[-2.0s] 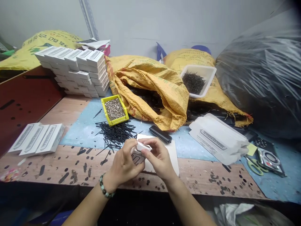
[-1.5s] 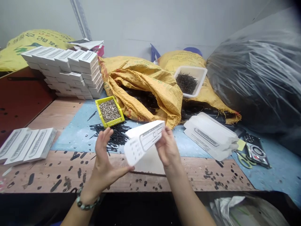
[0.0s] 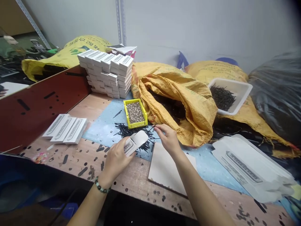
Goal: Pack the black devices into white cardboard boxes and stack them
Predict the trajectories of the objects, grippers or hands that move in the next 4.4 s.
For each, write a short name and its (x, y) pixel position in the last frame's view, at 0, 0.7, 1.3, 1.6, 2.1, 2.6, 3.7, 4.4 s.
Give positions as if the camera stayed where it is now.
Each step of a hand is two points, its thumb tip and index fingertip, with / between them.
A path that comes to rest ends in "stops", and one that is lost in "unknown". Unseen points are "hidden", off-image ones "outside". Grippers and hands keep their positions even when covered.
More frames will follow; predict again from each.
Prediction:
white cardboard box: (133, 144) (147, 153) (140, 151) (127, 147) (85, 145) stops
black oblong device: hidden hidden hidden hidden hidden (179, 151) (184, 155) (175, 156)
left hand: (132, 151)/(130, 138) (149, 163)/(146, 141) (142, 155)/(143, 142) (130, 149)/(127, 135) (131, 119)/(132, 115) (138, 111)/(140, 112) (163, 152)/(159, 153) (171, 169)/(172, 149)
right hand: (155, 127)/(153, 128) (154, 139)/(150, 130) (147, 147)/(145, 146) (138, 148)/(132, 138) (173, 121)/(171, 116) (184, 155)/(184, 150) (185, 148)/(189, 149) (178, 156)/(173, 148)

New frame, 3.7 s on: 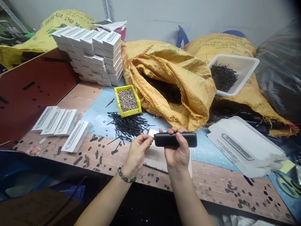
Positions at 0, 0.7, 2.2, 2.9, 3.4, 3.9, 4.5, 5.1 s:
white cardboard box: (242, 144) (242, 144) (151, 183) (151, 149) (154, 147) (150, 145) (120, 135) (105, 142)
black oblong device: (175, 139) (167, 141) hidden (172, 144) hidden hidden (153, 139) (124, 128)
left hand: (154, 138)/(151, 139) (163, 154)/(164, 134) (163, 173)/(167, 161) (159, 155)/(152, 139) (155, 151)/(151, 132) (155, 150)/(152, 138) (127, 147)/(120, 131) (113, 145)/(109, 131)
right hand: (176, 133)/(180, 133) (170, 140)/(166, 133) (163, 148)/(152, 143) (152, 158)/(151, 142) (160, 147)/(156, 139) (155, 151)/(154, 145) (159, 143)/(153, 131) (129, 127)/(133, 117)

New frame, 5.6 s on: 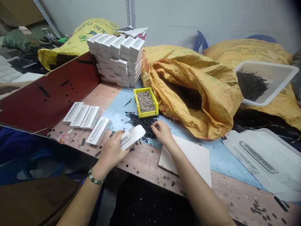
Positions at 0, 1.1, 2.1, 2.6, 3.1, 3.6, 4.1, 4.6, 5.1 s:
white cardboard box: (130, 137) (151, 149) (152, 148) (109, 127) (105, 129) stops
white cardboard box: (263, 160) (263, 160) (263, 160) (261, 155) (280, 154) (187, 158) (181, 163) (179, 147) (177, 147)
left hand: (129, 144)/(127, 134) (153, 158)/(145, 133) (152, 153)/(153, 139) (113, 128)/(110, 119) (154, 136)/(151, 124) (181, 139)/(184, 136) (187, 150)/(189, 145) (185, 163)/(184, 143) (179, 160)/(178, 138)
right hand: (152, 127)/(152, 129) (162, 139)/(164, 127) (157, 148)/(152, 143) (248, 153)/(257, 150) (290, 159)/(285, 156) (196, 145)/(193, 134) (197, 139)/(200, 127) (202, 157)/(190, 128) (199, 148)/(186, 140)

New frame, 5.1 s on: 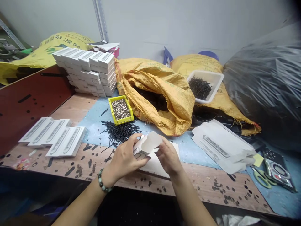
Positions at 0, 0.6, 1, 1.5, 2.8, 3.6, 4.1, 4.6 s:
white cardboard box: (147, 146) (142, 149) (142, 147) (120, 160) (113, 158) stops
black oblong device: hidden hidden hidden hidden hidden (161, 138) (160, 146) (174, 143)
left hand: (147, 156)/(143, 137) (145, 155)/(145, 143) (148, 151)/(142, 137) (133, 145)/(130, 136) (148, 113)/(146, 111) (140, 140)/(141, 137) (144, 148)/(142, 146) (146, 148)/(145, 147)
right hand: (155, 142)/(149, 137) (146, 152)/(141, 139) (143, 152)/(143, 145) (154, 118)/(151, 118) (157, 122)/(154, 117) (159, 142)/(160, 138) (156, 147)/(155, 139) (172, 149)/(172, 143)

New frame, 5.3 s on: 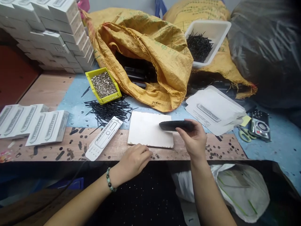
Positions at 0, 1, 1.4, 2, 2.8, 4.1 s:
white cardboard box: (104, 137) (104, 137) (104, 137) (112, 128) (109, 120) (87, 95)
black oblong device: (177, 126) (168, 127) (157, 121) (155, 122) (139, 105) hidden
left hand: (149, 157)/(155, 156) (145, 132)/(141, 130) (138, 123)/(137, 125) (119, 132)/(109, 115) (102, 133)/(91, 117) (90, 106)/(87, 100)
right hand: (176, 128)/(184, 121) (179, 117)/(179, 118) (166, 111)/(168, 114) (156, 122)/(161, 119) (141, 102)/(147, 97) (121, 104)/(121, 106)

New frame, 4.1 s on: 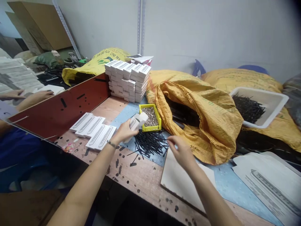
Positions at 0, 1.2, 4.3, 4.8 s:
white cardboard box: (137, 122) (157, 154) (109, 130) (109, 129)
left hand: (139, 132)/(137, 126) (159, 161)/(161, 146) (110, 138)/(110, 128) (108, 135)/(108, 126)
right hand: (167, 141)/(165, 142) (168, 153)/(158, 142) unknown

